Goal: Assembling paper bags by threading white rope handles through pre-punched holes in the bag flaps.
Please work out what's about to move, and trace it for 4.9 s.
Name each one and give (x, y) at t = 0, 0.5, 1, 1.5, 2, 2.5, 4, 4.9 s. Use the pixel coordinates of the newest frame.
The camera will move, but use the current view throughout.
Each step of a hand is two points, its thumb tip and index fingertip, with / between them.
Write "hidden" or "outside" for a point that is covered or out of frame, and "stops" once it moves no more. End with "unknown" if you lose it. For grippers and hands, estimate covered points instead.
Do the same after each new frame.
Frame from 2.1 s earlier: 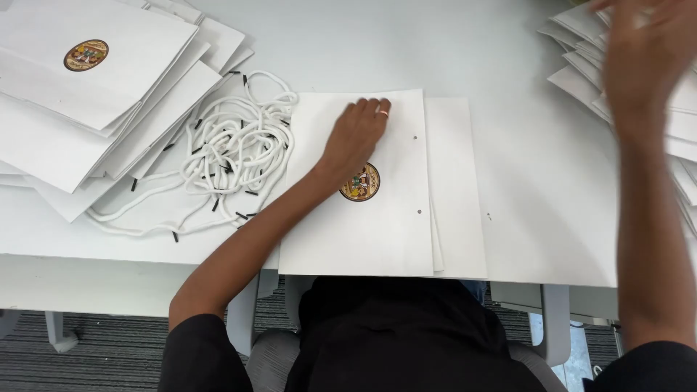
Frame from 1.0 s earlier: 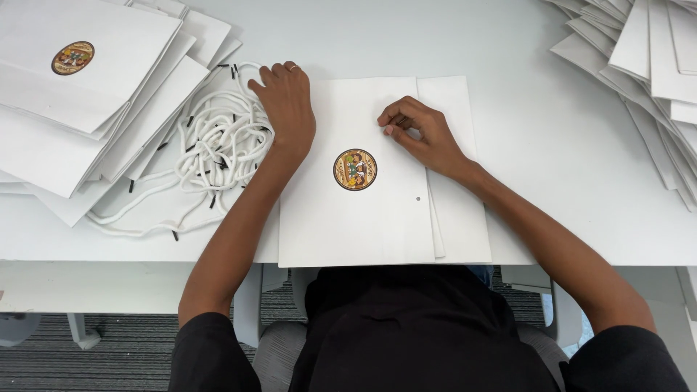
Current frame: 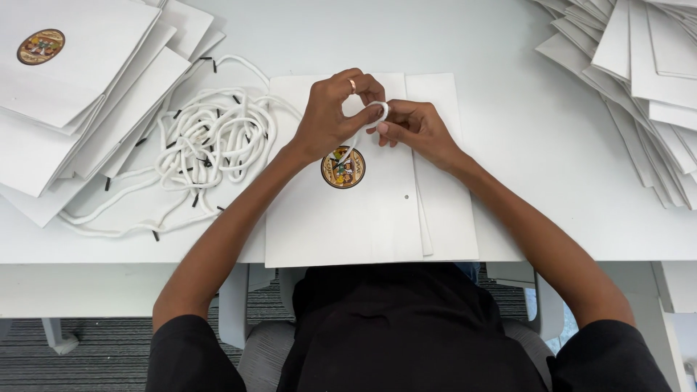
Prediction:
white paper bag with round logo: (343, 171) (343, 171) (343, 171) (343, 171) (343, 171) (368, 176) (393, 168) (388, 160)
plain white paper bag: (444, 191) (444, 191) (444, 191) (444, 191) (444, 191) (469, 148) (397, 68) (397, 68)
white rope handle with black tips: (370, 120) (396, 118) (391, 101) (398, 85) (441, 99) (559, 68) (430, 151) (419, 142)
left hand: (381, 108)/(377, 101) (392, 118)/(394, 107) (381, 98)/(388, 78) (348, 93)/(336, 96) (291, 135)/(256, 99) (389, 218)/(436, 142) (424, 108)/(395, 90) (417, 100)/(389, 85)
right hand: (380, 128)/(375, 115) (387, 129)/(382, 127) (395, 121)/(393, 125) (463, 75)/(467, 76) (480, 53)/(480, 69) (589, 1)/(578, 2) (457, 110)/(452, 106) (438, 102)/(444, 97)

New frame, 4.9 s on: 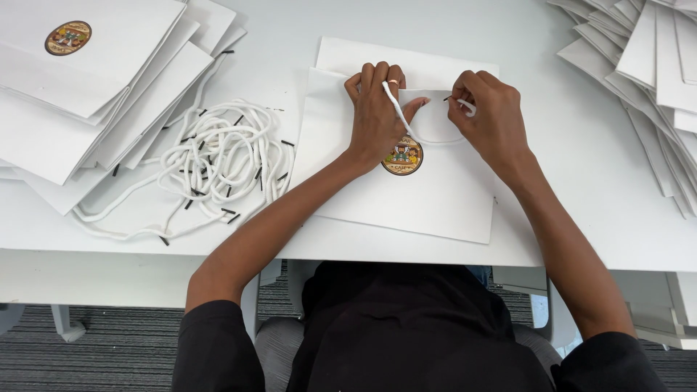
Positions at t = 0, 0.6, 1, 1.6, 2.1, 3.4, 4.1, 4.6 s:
white paper bag with round logo: (399, 159) (399, 158) (402, 160) (407, 163) (406, 166) (403, 169) (465, 161) (474, 164)
white rope handle with black tips: (430, 142) (424, 140) (432, 144) (443, 160) (439, 164) (427, 140) (498, 122) (505, 123)
left hand: (430, 100)/(403, 84) (429, 100)/(403, 84) (434, 104)/(411, 93) (444, 116)/(426, 104) (441, 113)/(420, 96) (378, 113)/(378, 84) (412, 116)/(413, 97) (421, 116)/(423, 105)
right hand: (450, 103)/(457, 98) (441, 113)/(445, 107) (456, 104)/(463, 94) (463, 97)/(459, 103) (468, 84)/(469, 81) (417, 143)/(417, 129) (424, 131)/(428, 127) (428, 132)/(431, 134)

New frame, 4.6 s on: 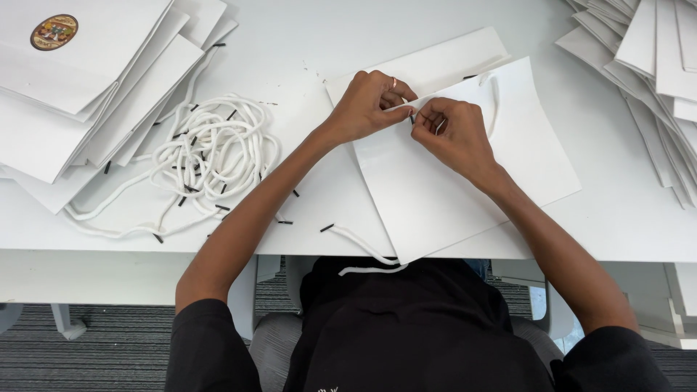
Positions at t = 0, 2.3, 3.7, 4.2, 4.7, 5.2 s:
white paper bag with round logo: (464, 159) (473, 155) (456, 174) (428, 190) (395, 195) (420, 223)
white rope handle with black tips: (494, 118) (466, 146) stops
white rope handle with black tips: (383, 261) (390, 256) (453, 120) (440, 172) (430, 146) (422, 174)
left hand: (410, 111)/(412, 100) (378, 248)/(370, 211) (434, 108)/(432, 95) (439, 131)/(441, 111) (557, 313)/(583, 314) unknown
right hand: (416, 127)/(420, 129) outside (474, 115)/(477, 111) (464, 168)/(462, 165) (482, 149)/(471, 120) (456, 174)/(449, 145)

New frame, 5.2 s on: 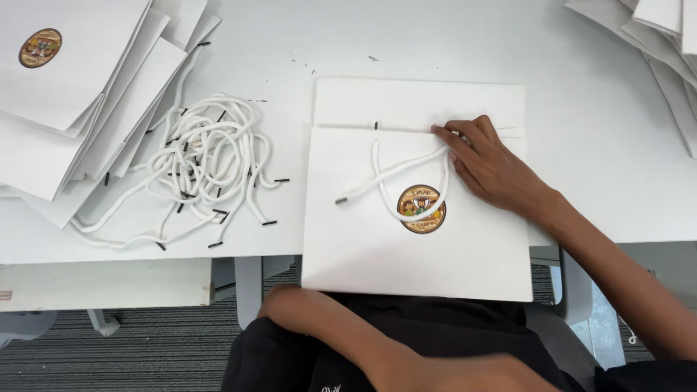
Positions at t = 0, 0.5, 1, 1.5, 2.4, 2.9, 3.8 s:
white paper bag with round logo: (418, 213) (417, 217) (426, 222) (426, 222) (416, 224) (412, 232) (412, 232)
white rope handle with black tips: (412, 218) (416, 226) (425, 240) (418, 233) (397, 202) (388, 194) (374, 192)
white rope handle with black tips: (414, 163) (437, 158) (446, 178) (412, 204) (395, 232) stops
right hand: (453, 158)/(443, 127) (496, 183)/(502, 158) (513, 156)/(517, 146) (430, 176)/(418, 169) (388, 174)/(391, 172) (378, 193)/(384, 189) (368, 194)/(378, 188)

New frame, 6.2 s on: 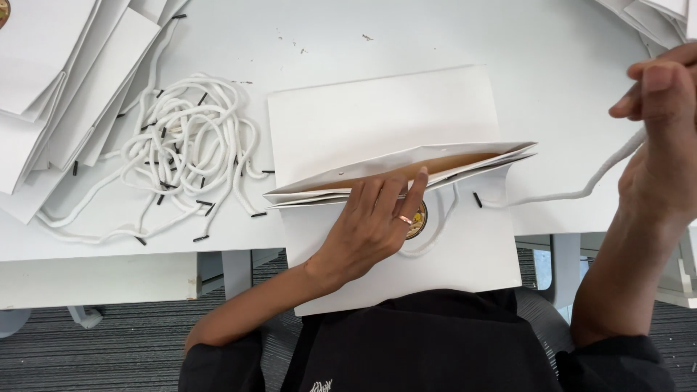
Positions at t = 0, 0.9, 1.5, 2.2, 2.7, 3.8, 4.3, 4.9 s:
white rope handle with black tips: (588, 187) (505, 192) (510, 190) (508, 191) (476, 174) (506, 209) (509, 148) (570, 62)
left hand: (398, 199)/(422, 172) (407, 207)/(423, 182) (402, 206)/(426, 178) (400, 201)/(423, 173) (444, 190)/(425, 183) (438, 188)/(431, 184) (442, 173)/(427, 173) (448, 173)/(449, 146)
right hand: (666, 97)/(652, 111) (451, 159)/(450, 156) (451, 160)/(447, 162) (472, 166)/(449, 155) (488, 161)/(457, 157) (475, 172)/(460, 166) (516, 142)/(515, 165) (598, 119)/(566, 106)

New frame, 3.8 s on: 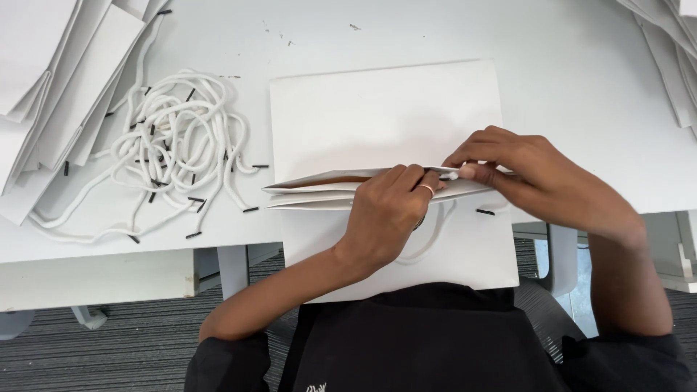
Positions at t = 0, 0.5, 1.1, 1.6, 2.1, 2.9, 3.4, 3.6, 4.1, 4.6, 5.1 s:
white paper bag with round logo: (401, 223) (399, 220) (400, 214) (404, 216) (404, 216) (408, 215) (412, 225) (413, 221) stops
white rope handle with black tips: (501, 207) (504, 145) (559, 56) (472, 124) (412, 150) (483, 68) (423, 112) (408, 126) (388, 137) (393, 154) (440, 130)
left hand: (433, 186)/(426, 183) (437, 172)/(422, 171) (442, 171)/(443, 145) (443, 189)/(441, 173) (399, 193)/(405, 211) (349, 164)/(329, 123) (363, 201)/(363, 199) (364, 208)/(359, 214) stops
right hand: (469, 170)/(455, 164) (511, 138)/(510, 161) (591, 113)/(559, 101) (491, 160)/(467, 127) (424, 203)/(402, 189) (486, 61)/(489, 55) (411, 113)/(407, 108) (388, 139)/(382, 134) (374, 155)/(365, 156) (383, 167)/(360, 166) (374, 191)/(346, 169)

